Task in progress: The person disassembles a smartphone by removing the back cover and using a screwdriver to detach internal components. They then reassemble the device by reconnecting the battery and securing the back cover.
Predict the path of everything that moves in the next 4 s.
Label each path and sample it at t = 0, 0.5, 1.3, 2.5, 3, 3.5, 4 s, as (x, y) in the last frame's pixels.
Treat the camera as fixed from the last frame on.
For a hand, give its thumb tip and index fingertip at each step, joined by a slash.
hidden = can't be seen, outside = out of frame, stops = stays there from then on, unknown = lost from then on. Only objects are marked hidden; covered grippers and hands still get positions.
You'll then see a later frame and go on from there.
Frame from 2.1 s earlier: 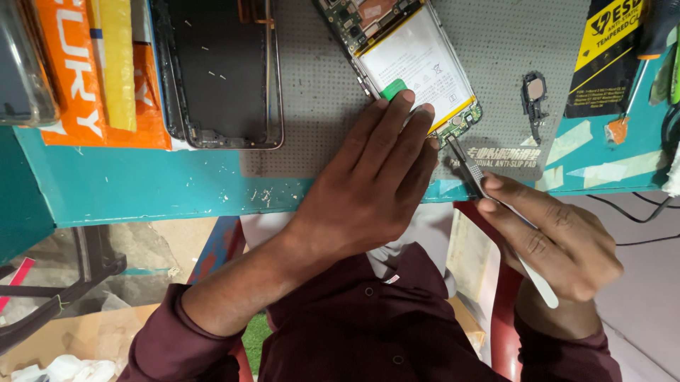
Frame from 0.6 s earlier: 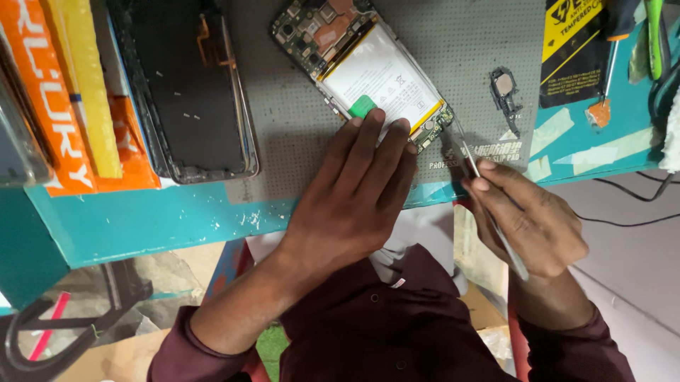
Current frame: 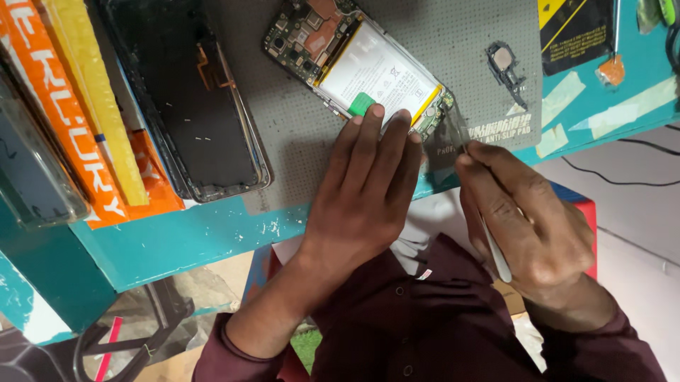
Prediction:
metal tweezers: (478, 196) (443, 187) (476, 190) (551, 104) (547, 92) (542, 84) (542, 84)
left hand: (408, 164)/(406, 133) (405, 168)/(404, 135) (417, 163)/(407, 140) (406, 129)/(405, 116) (399, 129)/(402, 111) (396, 134)/(399, 114) (383, 134)/(404, 108)
right hand: (464, 164)/(465, 152) (443, 171)/(432, 153) (472, 178)/(478, 165) (536, 92)/(534, 83) (545, 91)/(528, 77) (501, 133)/(498, 120) (424, 125)/(428, 110)

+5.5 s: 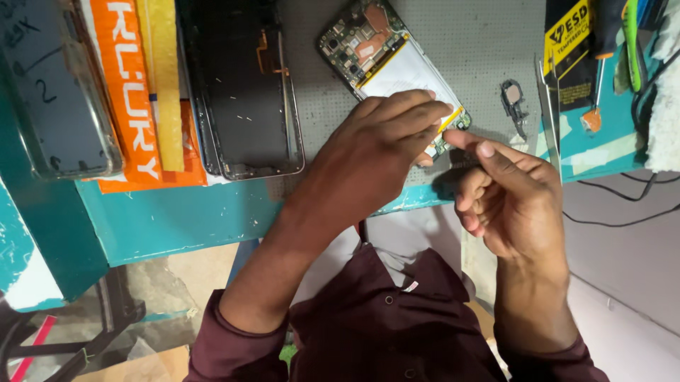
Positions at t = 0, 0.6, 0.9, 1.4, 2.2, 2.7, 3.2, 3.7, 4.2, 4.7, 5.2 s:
left hand: (410, 147)/(443, 121) (420, 147)/(450, 125) (424, 148)/(446, 131) (441, 149)/(444, 134) (438, 136)/(439, 134) (435, 134)/(443, 130) (435, 134)/(439, 133) (438, 143)/(460, 122) (436, 145)/(453, 124) (442, 152)/(442, 123) (428, 144)/(435, 131)
right hand: (491, 146)/(455, 142) (491, 143)/(456, 139) (488, 143)/(456, 139) (496, 147)/(460, 137) (440, 159)/(469, 130) (445, 152)/(461, 146) (453, 147)/(463, 150) (455, 146)/(465, 142) (464, 142)/(478, 129) (461, 138)/(472, 121) (460, 136)/(468, 120)

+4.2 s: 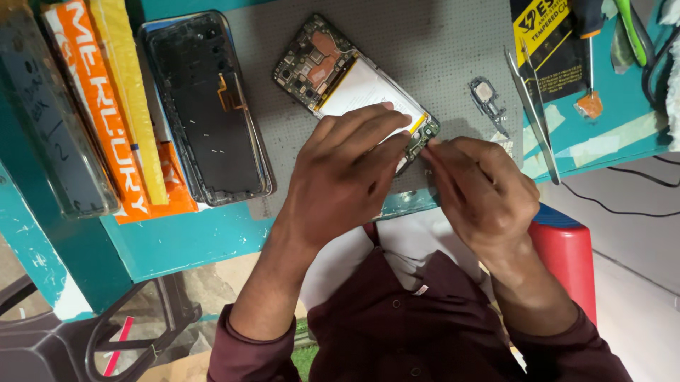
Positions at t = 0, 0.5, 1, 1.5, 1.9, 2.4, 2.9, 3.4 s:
small green circuit board: (421, 139) (413, 140) (413, 139) (417, 134) (416, 130) (417, 137) (415, 142) (412, 150)
left hand: (398, 160)/(408, 140) (404, 166)/(399, 140) (390, 159)/(395, 147) (397, 156)/(391, 141) (397, 150)/(396, 138) (402, 140)/(396, 134) (404, 141)/(396, 134) (397, 167)/(392, 140)
right hand: (431, 153)/(437, 141) (427, 149)/(432, 133) (426, 148)/(429, 132) (426, 149)/(427, 134) (428, 149)/(427, 133) (428, 151)/(438, 133) (418, 157)/(432, 126) (415, 158)/(433, 134)

